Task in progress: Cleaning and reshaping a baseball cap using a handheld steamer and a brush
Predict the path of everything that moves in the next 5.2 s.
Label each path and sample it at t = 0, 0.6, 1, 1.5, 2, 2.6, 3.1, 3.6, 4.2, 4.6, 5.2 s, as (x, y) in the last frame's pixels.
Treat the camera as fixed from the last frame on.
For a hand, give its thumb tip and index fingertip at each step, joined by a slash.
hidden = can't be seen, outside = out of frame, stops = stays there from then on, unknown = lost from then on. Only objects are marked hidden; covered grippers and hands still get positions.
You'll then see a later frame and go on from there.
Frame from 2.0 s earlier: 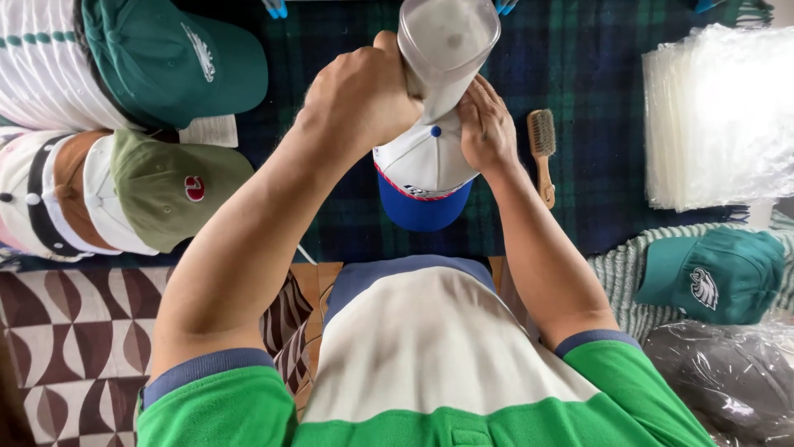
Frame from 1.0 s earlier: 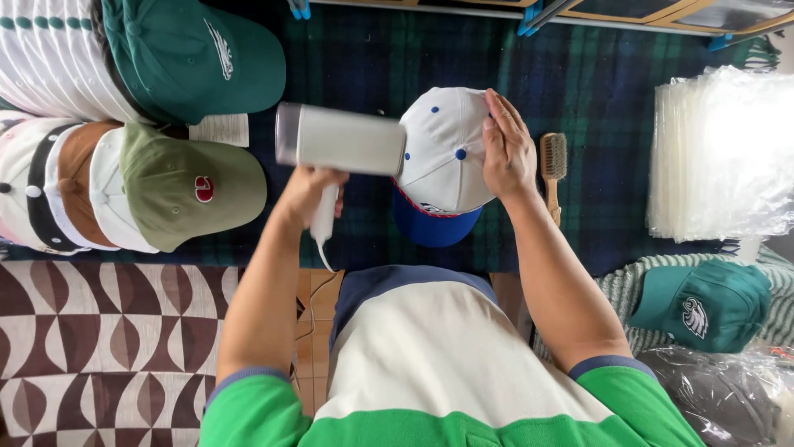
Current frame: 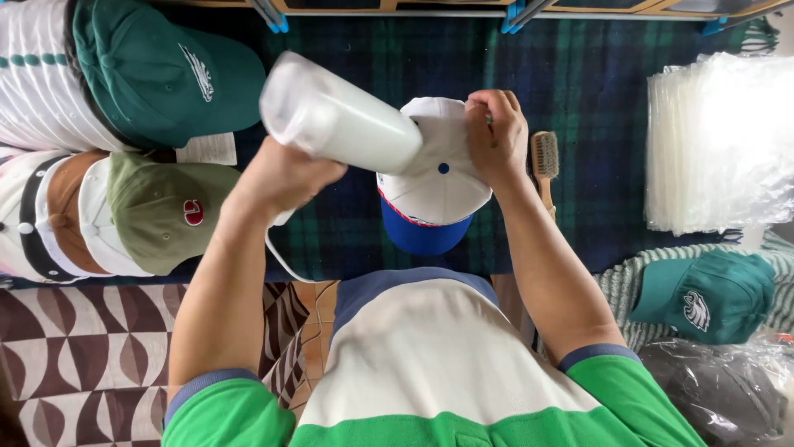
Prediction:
white handheld steamer: (335, 122) (495, 90) (394, 116) (365, 62) (325, 135) (473, 66) (316, 160) (471, 140) (506, 125) (486, 65) (578, 178)
left hand: (342, 167)/(333, 142) (442, 130)/(428, 102) (360, 172)/(344, 174) (350, 94)/(336, 108) (329, 170)/(317, 153) (452, 129)/(416, 75) (323, 186)/(316, 188) (470, 224)/(460, 168) (395, 108)/(400, 101) (416, 156)/(404, 123) (386, 159)/(370, 131)
right hand: (474, 106)/(468, 101) (486, 136)/(472, 128) (494, 130)/(484, 112) (494, 134)/(484, 116) (497, 137)/(487, 117) (443, 258)/(429, 250) (473, 158)/(478, 128) (454, 209)/(466, 182) (507, 174)/(523, 142) (530, 67)/(524, 70) (582, 204)/(566, 205)

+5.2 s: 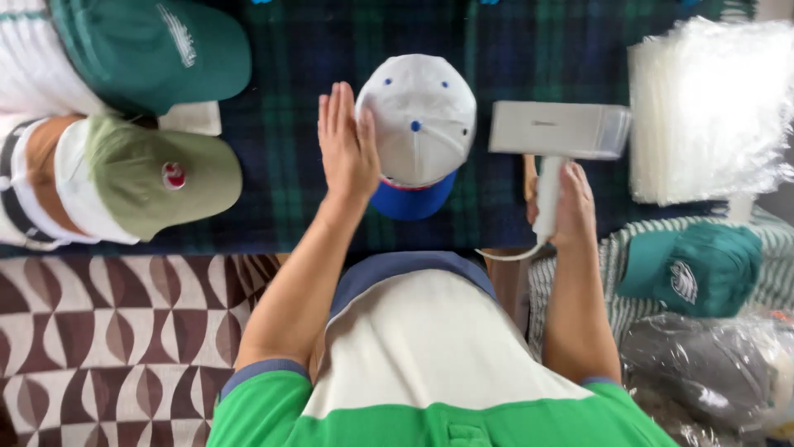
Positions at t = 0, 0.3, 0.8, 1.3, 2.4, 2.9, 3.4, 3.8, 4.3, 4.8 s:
white handheld steamer: (557, 134) (489, 151) (287, 144) (261, 125) stops
white cap with blue brim: (416, 134) (416, 134) (416, 134) (416, 134) (417, 130) (418, 134) (442, 122) (431, 128) (438, 132) (434, 138)
wooden brush: (530, 171) (530, 153) (531, 138) (541, 136) (490, 87) (458, 57) (486, 97) (503, 123) (486, 157) (459, 124)
left hand: (366, 115)/(349, 86) (484, 235)/(453, 172) (283, 188)/(271, 168) (283, 164)/(245, 142) (369, 188)/(371, 189) (370, 190)/(370, 193) (409, 91)/(410, 63) (379, 64)/(388, 67) (400, 64)/(403, 53) (398, 65)/(403, 56)
right hand: (564, 165)/(550, 169) (451, 203)/(454, 184) (520, 152)/(543, 140) (536, 162)/(545, 157) (503, 120)/(506, 100) (483, 78)/(467, 82) (500, 123)/(492, 114) (508, 157)/(510, 137) (483, 177)/(481, 165) (469, 166)/(472, 139)

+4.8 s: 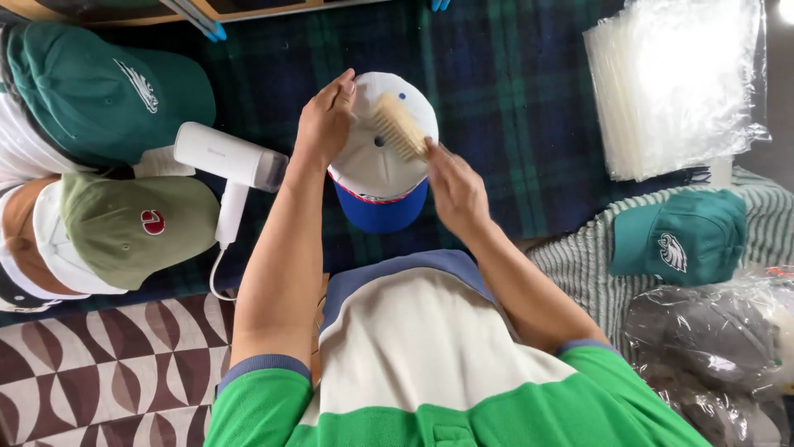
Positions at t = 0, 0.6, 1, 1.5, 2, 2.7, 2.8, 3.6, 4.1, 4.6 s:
wooden brush: (408, 133) (455, 150) (426, 100) (425, 172) (475, 162) (337, 109) (331, 96) (392, 65) (352, 91) (307, 162)
left hand: (347, 83)/(352, 73) (349, 79)/(353, 69) (345, 82)/(351, 73) (345, 82)/(349, 72) (331, 72)/(339, 104) (331, 135)/(306, 116) (325, 122)/(297, 90) (373, 67)/(370, 85) (339, 116)/(336, 95) (302, 178)/(294, 165)
right hand: (432, 170)/(430, 143) (468, 182)/(470, 157) (436, 107)/(437, 118) (439, 198)/(434, 190) (470, 193)/(469, 192) (390, 169)/(387, 159) (390, 169)/(386, 158) (392, 166)/(389, 157) (426, 111)/(422, 95) (425, 105)/(420, 86)

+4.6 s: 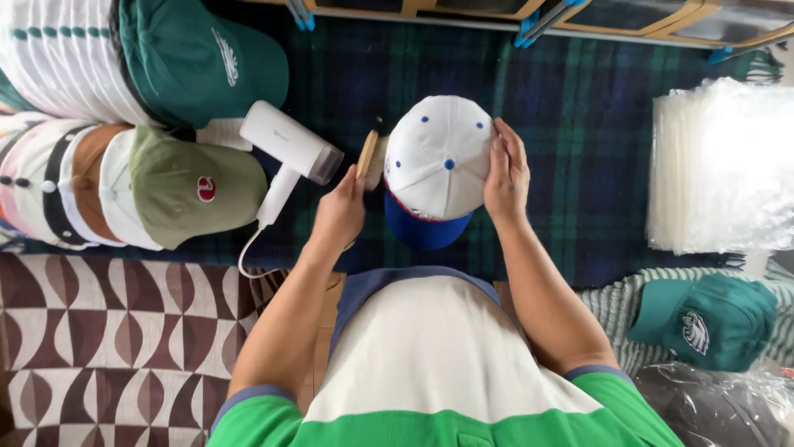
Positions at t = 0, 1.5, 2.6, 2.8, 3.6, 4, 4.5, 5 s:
wooden brush: (367, 166) (369, 183) (376, 217) (383, 205) (430, 211) (390, 235) (468, 257) (448, 248)
left hand: (360, 181)/(353, 166) (368, 202)/(362, 181) (374, 226)/(362, 208) (386, 217)/(370, 194) (359, 214)/(378, 203) (340, 211)/(381, 217) (389, 208)/(396, 209) (387, 207)/(392, 210)
right hand: (499, 142)/(497, 122) (498, 128)/(492, 115) (500, 117)/(485, 111) (497, 117)/(485, 113) (437, 218)/(450, 206) (406, 243)/(410, 240) (481, 261)/(485, 255) (453, 250)/(463, 236)

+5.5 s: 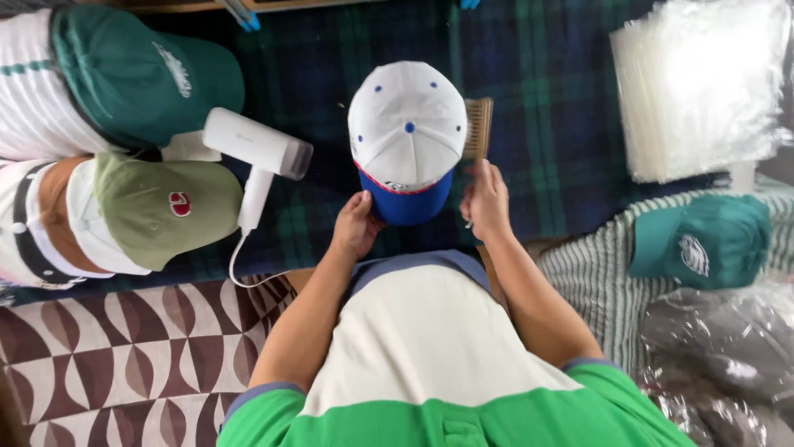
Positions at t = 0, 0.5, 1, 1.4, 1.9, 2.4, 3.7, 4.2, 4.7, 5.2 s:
white cap with blue brim: (406, 142) (403, 139) (403, 136) (400, 128) (400, 30) (402, 31) (398, 195) (397, 199) (403, 180) (404, 188)
wooden brush: (478, 143) (514, 135) stops
left hand: (367, 193)/(374, 195) (364, 192)/(370, 195) (343, 147)/(336, 138) (350, 118)/(351, 113) (341, 27)/(347, 33) (339, 57)/(350, 61) (363, 174)/(373, 167) (357, 158)/(363, 149) (350, 163)/(356, 164) (350, 162)/(356, 164)
right hand: (484, 161)/(468, 172) (508, 162)/(518, 142) (468, 106)/(464, 99) (468, 90)/(438, 96) outside outside/(466, 12) (431, 162)/(421, 159) (434, 153)/(427, 145) (463, 144)/(448, 131) (466, 167)/(427, 161)

